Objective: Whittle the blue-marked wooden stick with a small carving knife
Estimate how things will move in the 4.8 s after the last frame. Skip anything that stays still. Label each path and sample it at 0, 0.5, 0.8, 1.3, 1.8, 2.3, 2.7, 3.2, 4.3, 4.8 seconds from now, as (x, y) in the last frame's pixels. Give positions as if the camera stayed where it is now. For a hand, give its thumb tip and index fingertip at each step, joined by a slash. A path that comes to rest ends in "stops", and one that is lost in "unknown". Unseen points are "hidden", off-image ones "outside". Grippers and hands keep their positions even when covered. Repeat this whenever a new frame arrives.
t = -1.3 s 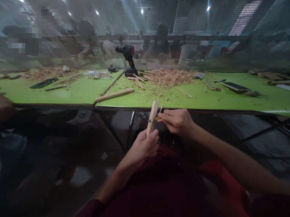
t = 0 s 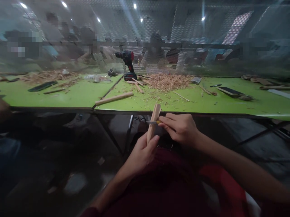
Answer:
blue-marked wooden stick: (153, 124) (151, 123) (149, 124) (154, 127) (154, 126) (152, 127) (154, 132) (154, 131) (146, 137) (154, 131)
small yellow-handled carving knife: (159, 122) (158, 116) (157, 114) (175, 109) (159, 121) (162, 115) (169, 113) (162, 123) (188, 104) (165, 121)
left hand: (160, 135)/(155, 140) (157, 133)/(152, 141) (156, 132)/(150, 141) (156, 138)/(153, 148) (154, 137)/(153, 146) (151, 138)/(150, 148) (153, 142)/(152, 151) (154, 141)/(153, 150) (147, 148)/(144, 158) (153, 143)/(150, 153)
right hand: (161, 124)/(158, 119) (161, 117)/(159, 115) (159, 116)/(158, 113) (177, 109)/(173, 110) (162, 124)/(159, 118) (169, 110)/(167, 109) (171, 113)/(167, 112) (164, 124)/(164, 121) (187, 104)/(187, 106) (167, 124)/(165, 120)

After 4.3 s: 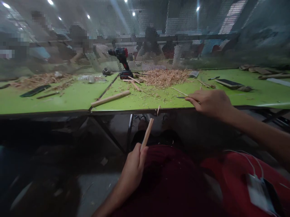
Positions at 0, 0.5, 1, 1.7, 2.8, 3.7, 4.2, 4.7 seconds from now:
blue-marked wooden stick: (146, 136) (154, 129) (153, 128) (156, 116) (156, 84) (157, 99) (156, 99) (165, 110)
small yellow-handled carving knife: (187, 98) (164, 117) (182, 99) (162, 119) hidden (160, 86) (160, 99) (160, 101)
left hand: (148, 147)/(145, 156) (154, 141)/(152, 151) (154, 141)/(152, 151) (161, 123)/(158, 128) (157, 86)/(155, 93) (167, 105)/(161, 112) (164, 106)/(159, 111) (169, 115)/(163, 121)
right hand: (185, 99)/(186, 100) (166, 121)/(164, 117) (181, 102)/(178, 102) (165, 115)/(165, 119) (157, 69)/(159, 75) (164, 81)/(165, 85) (163, 94)/(163, 98) unknown

